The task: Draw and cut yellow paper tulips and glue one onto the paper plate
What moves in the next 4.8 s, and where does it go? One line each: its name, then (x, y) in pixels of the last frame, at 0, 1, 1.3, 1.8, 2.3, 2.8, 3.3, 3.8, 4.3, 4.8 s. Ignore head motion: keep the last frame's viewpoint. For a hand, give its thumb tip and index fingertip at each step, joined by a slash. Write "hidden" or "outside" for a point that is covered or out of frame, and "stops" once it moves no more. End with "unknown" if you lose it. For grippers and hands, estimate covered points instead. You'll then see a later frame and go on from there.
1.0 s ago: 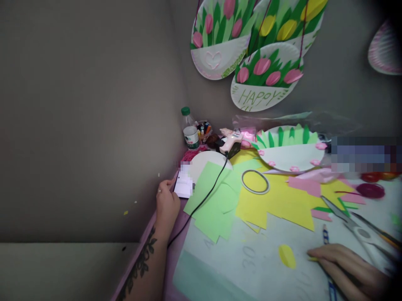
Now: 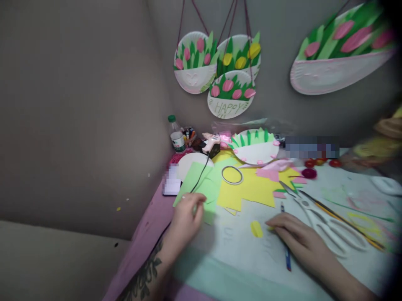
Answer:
thin tape roll: (232, 175) (232, 175) (234, 172) (259, 195) (260, 219) (252, 216) (259, 218) (227, 183) stops
small folded yellow paper petal: (270, 228) (270, 213) (261, 216) (266, 214) (263, 222) (259, 230) (261, 231) (264, 215) stops
left hand: (200, 203)/(207, 202) (246, 213)/(248, 217) (233, 181)/(233, 181) (254, 196)/(252, 201) (260, 224)/(261, 224) (255, 227)/(257, 230) (259, 226)/(256, 231) (231, 195)/(232, 197) (230, 203)/(233, 199) (243, 213)/(245, 216)
right hand: (275, 226)/(267, 226) (274, 210)/(274, 214) (267, 212)/(264, 217) (275, 211)/(272, 198) (273, 225)/(264, 221) (273, 231)/(268, 233) (273, 230)/(267, 230) (286, 220)/(280, 220) (274, 217)/(264, 202) (271, 216)/(260, 206)

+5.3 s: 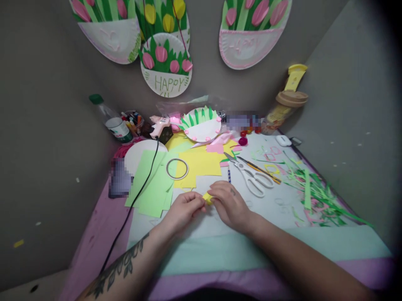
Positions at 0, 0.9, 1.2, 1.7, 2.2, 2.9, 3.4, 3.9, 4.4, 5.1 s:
left hand: (205, 199)/(203, 208) (207, 198)/(208, 208) (208, 206)/(207, 207) (202, 203)/(206, 207) (210, 199)/(212, 211) (206, 201)/(208, 205) (207, 201)/(208, 205) (202, 200)/(204, 205) (204, 200)/(204, 205) (204, 201)/(208, 201)
right hand: (215, 200)/(207, 197) (211, 194)/(213, 188) (211, 197)/(213, 188) (216, 198)/(214, 192) (216, 195)/(217, 195) (210, 198)/(211, 201) (211, 199)/(211, 202) (210, 199)/(212, 188) (215, 193)/(221, 184) (211, 197)/(205, 201)

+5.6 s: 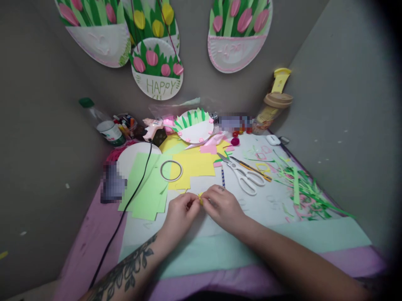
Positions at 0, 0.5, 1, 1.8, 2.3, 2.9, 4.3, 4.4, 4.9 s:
left hand: (197, 201)/(200, 206) (198, 198)/(198, 203) (202, 200)/(198, 205) (201, 203)/(200, 205) (200, 203)/(202, 207) (197, 209)/(202, 207) (199, 211)/(203, 207) stops
right hand: (205, 198)/(201, 202) (221, 179)/(216, 174) (211, 189)/(209, 194) (207, 194)/(204, 193) (208, 194)/(210, 197) stops

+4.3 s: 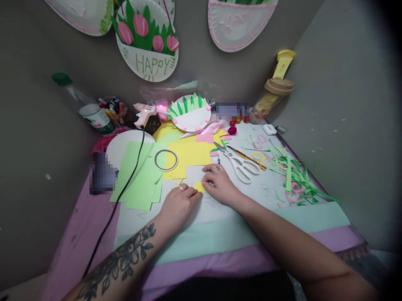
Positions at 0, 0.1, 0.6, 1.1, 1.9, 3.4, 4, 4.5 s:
left hand: (194, 200)/(199, 196) (195, 200)/(199, 197) (195, 201)/(198, 197) (197, 202)/(198, 197) (196, 203)/(199, 196) (195, 203)/(199, 196) (192, 193)/(196, 192) (192, 190)/(194, 188)
right hand: (205, 182)/(203, 186) (205, 182)/(203, 186) (204, 182)/(203, 186) (205, 181)/(204, 183) (205, 183)/(203, 185) (205, 180)/(206, 178) (208, 185)/(204, 189) (209, 183)/(205, 187)

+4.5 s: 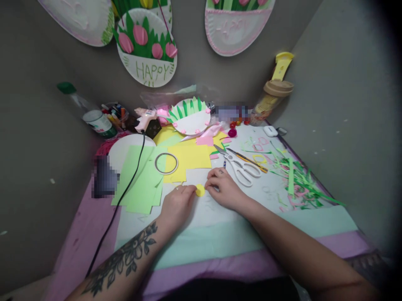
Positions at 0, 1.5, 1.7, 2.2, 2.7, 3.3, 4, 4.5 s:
left hand: (192, 193)/(194, 192) (191, 193)/(192, 190) (191, 193)/(192, 191) (191, 194)/(193, 190) (191, 193)/(192, 191) (189, 201)/(195, 191) (191, 202)/(196, 197) (187, 204)/(193, 204)
right hand: (210, 186)/(205, 190) (201, 192)/(197, 197) (202, 188)/(200, 192) (200, 189)/(200, 184) (201, 186)/(202, 182) (204, 188)/(203, 185) (205, 188)/(203, 187) (202, 190)/(202, 187)

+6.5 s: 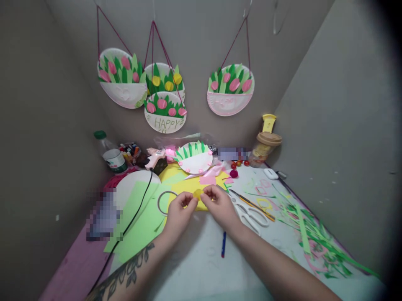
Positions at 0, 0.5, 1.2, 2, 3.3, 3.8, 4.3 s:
yellow paper tulip cutout: (197, 196) (200, 196) (202, 198) (201, 198) (212, 187) (203, 194) (214, 185)
left hand: (198, 199)/(195, 203) (199, 200)/(198, 205) (203, 202)/(200, 210) (201, 204)/(198, 211) (199, 203)/(200, 207) (157, 167)/(154, 162) (185, 165)/(183, 166)
right hand: (202, 195)/(204, 198) (204, 196)/(206, 200) (205, 199)/(209, 204) (204, 201)/(209, 205) (212, 189)/(215, 193) (206, 194)/(209, 198) (216, 187)/(218, 190)

